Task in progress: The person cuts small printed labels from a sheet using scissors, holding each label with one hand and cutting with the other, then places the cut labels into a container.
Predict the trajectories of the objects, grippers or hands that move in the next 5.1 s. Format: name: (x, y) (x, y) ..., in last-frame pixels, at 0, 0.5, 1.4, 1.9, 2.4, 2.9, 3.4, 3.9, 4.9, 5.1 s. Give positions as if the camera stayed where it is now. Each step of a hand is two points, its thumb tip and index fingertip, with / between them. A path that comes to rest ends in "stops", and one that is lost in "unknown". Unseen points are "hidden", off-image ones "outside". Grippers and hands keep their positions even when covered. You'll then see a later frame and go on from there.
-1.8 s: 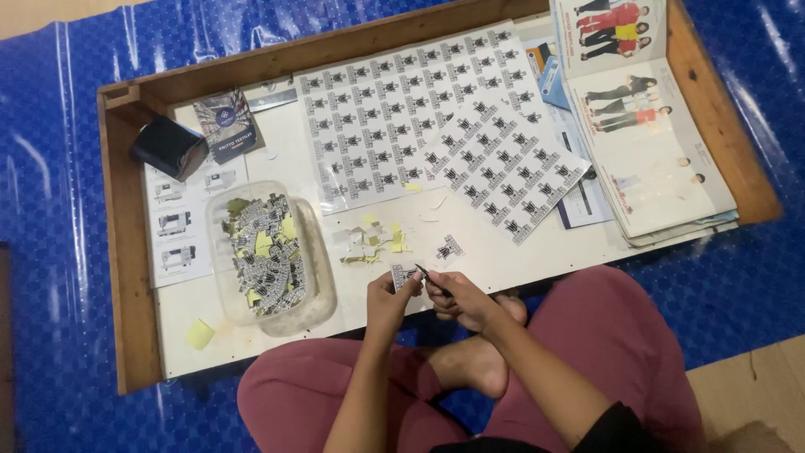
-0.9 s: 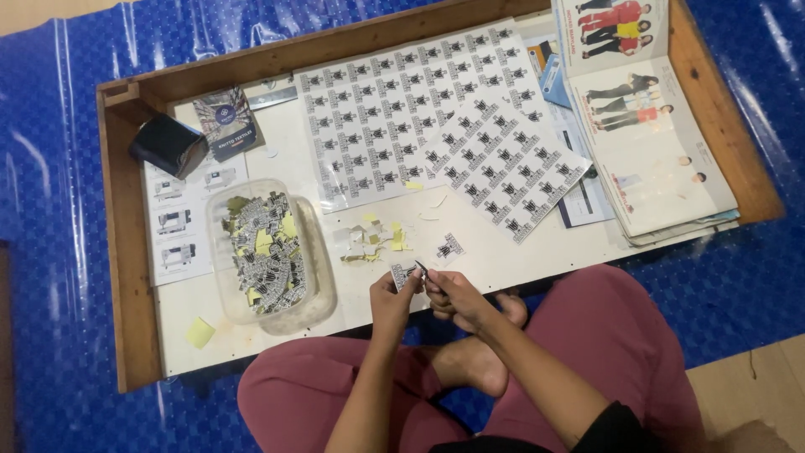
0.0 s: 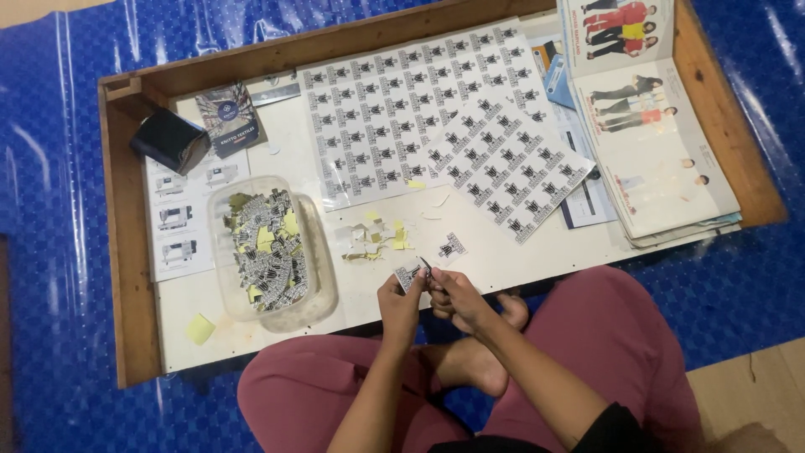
left hand: (424, 270)/(423, 280) (424, 270)/(422, 277) (427, 272)/(423, 279) (425, 265)/(418, 272) (418, 264)/(416, 265) (419, 263)/(420, 271) (417, 267)/(416, 273) stops

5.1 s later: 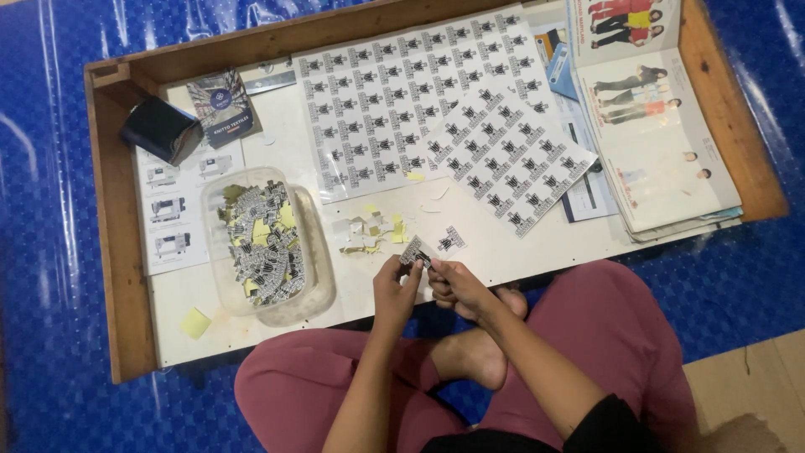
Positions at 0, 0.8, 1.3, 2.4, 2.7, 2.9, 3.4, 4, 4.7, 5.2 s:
small black scissors: (428, 262) (429, 262) (430, 261) (428, 261) (428, 262) (426, 263) (404, 256) (431, 244) (443, 258) (446, 255)
small printed label: (415, 253) (416, 255) (416, 265) (415, 267) (417, 268) (413, 268) (395, 264) (404, 263) (419, 275) (418, 269)
left hand: (419, 263)/(414, 272) (424, 266)/(416, 262) (427, 272)/(424, 269) (425, 267)/(424, 272) (425, 267)/(424, 272) (423, 268)/(422, 275) (399, 263)/(398, 267) (416, 267)/(409, 269) (413, 273)/(416, 279) (418, 276)/(423, 279)
right hand: (429, 258)/(442, 278) (430, 257)/(444, 276) (432, 256)/(443, 277) (432, 257)/(440, 280) (432, 258)/(440, 280) (431, 257)/(440, 278) (406, 251)/(416, 272) (416, 254)/(423, 259) (429, 270)/(439, 273) (436, 267)/(442, 274)

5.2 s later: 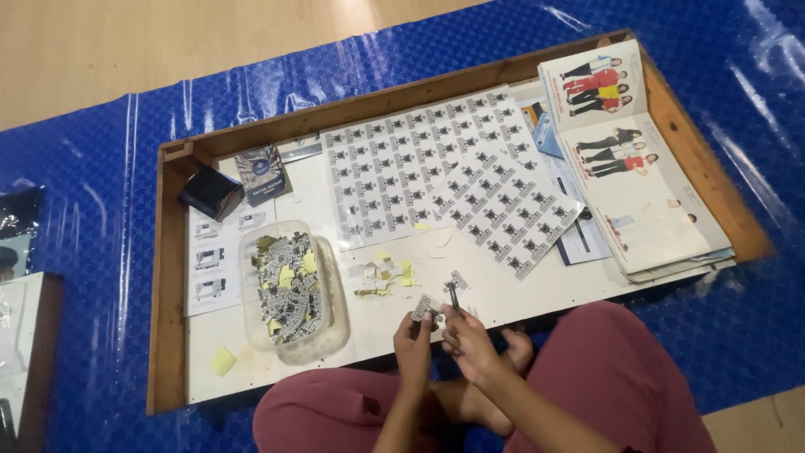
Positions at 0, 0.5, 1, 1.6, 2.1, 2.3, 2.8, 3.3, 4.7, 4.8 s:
small black scissors: (453, 297) (458, 294) (436, 319) stops
right hand: (444, 308)/(449, 315) (452, 302)/(449, 314) (442, 317)/(449, 341) (445, 311)/(450, 336) (445, 312)/(450, 336) (446, 311)/(451, 336) (448, 313)/(449, 336) (449, 313)/(449, 336) (442, 313)/(456, 333) (441, 313)/(456, 333)

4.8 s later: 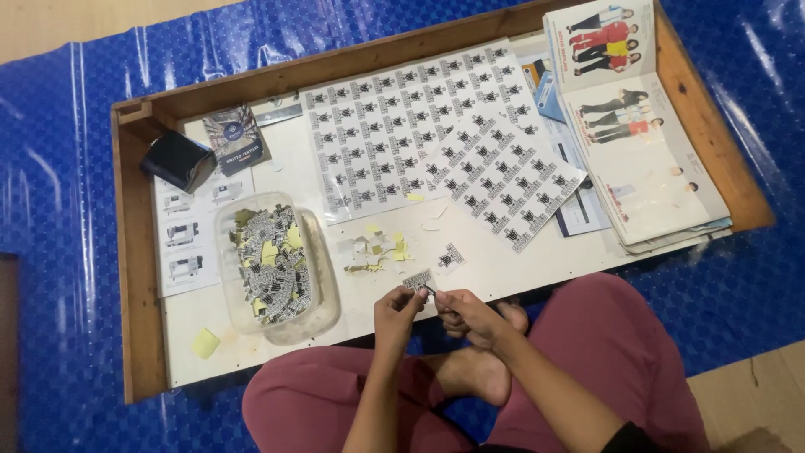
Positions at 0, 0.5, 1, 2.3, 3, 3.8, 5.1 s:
small printed label: (419, 283) (422, 280) (422, 280) (425, 283) (424, 285) (427, 288) (428, 297)

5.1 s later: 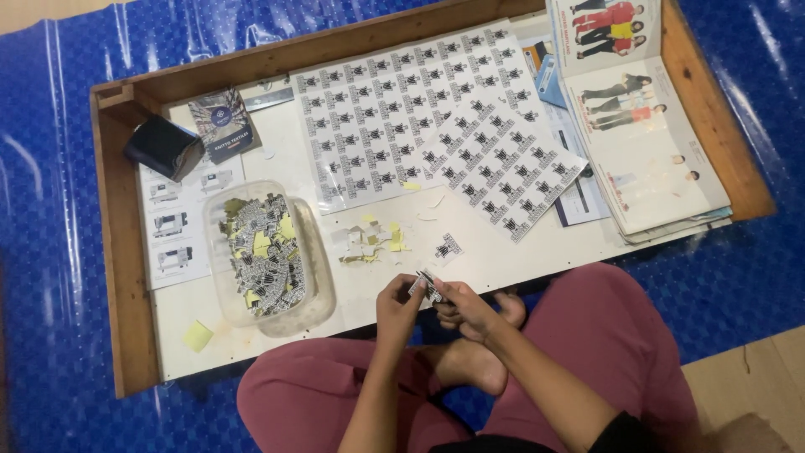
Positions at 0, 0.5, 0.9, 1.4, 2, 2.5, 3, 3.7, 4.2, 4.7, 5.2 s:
small black scissors: (430, 281) (433, 279) (431, 279) (430, 279) (418, 276) (411, 269) (447, 259) (440, 266) (431, 276) stops
left hand: (424, 283)/(424, 284) (429, 286)/(425, 292) (424, 281)/(422, 288) (427, 284)/(426, 288) (417, 284)/(416, 286) (406, 280)/(405, 282) (416, 276)/(415, 278) (417, 273)/(418, 276) (427, 280)/(427, 281) stops
right hand: (433, 278)/(446, 299) (443, 281)/(442, 298) (440, 285)/(440, 299) (437, 282)/(436, 297) (423, 278)/(425, 294) (419, 274)/(415, 286) (432, 271)/(435, 272) (443, 266)/(432, 278) (435, 277)/(425, 291) stops

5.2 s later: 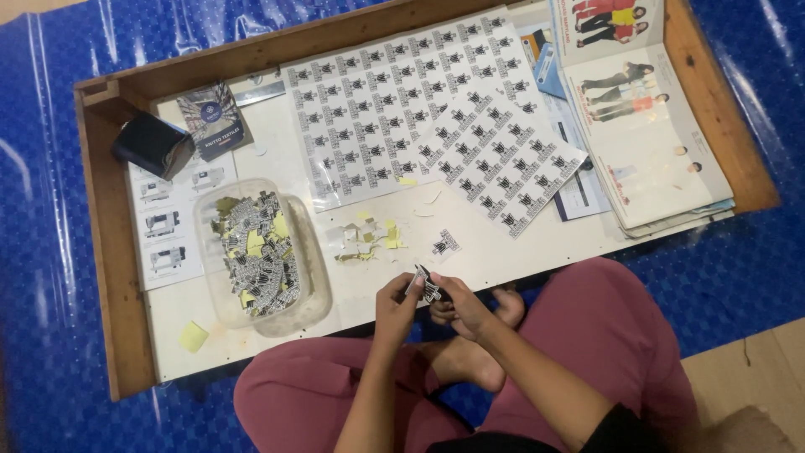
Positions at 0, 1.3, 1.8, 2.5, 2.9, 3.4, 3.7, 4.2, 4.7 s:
right hand: (432, 276)/(420, 293) (430, 273)/(431, 298) (432, 272)/(437, 299) (429, 272)/(439, 298) (428, 276)/(442, 299) (428, 271)/(439, 295) (428, 273)/(438, 298) (428, 271)/(437, 297) (427, 277)/(445, 298)

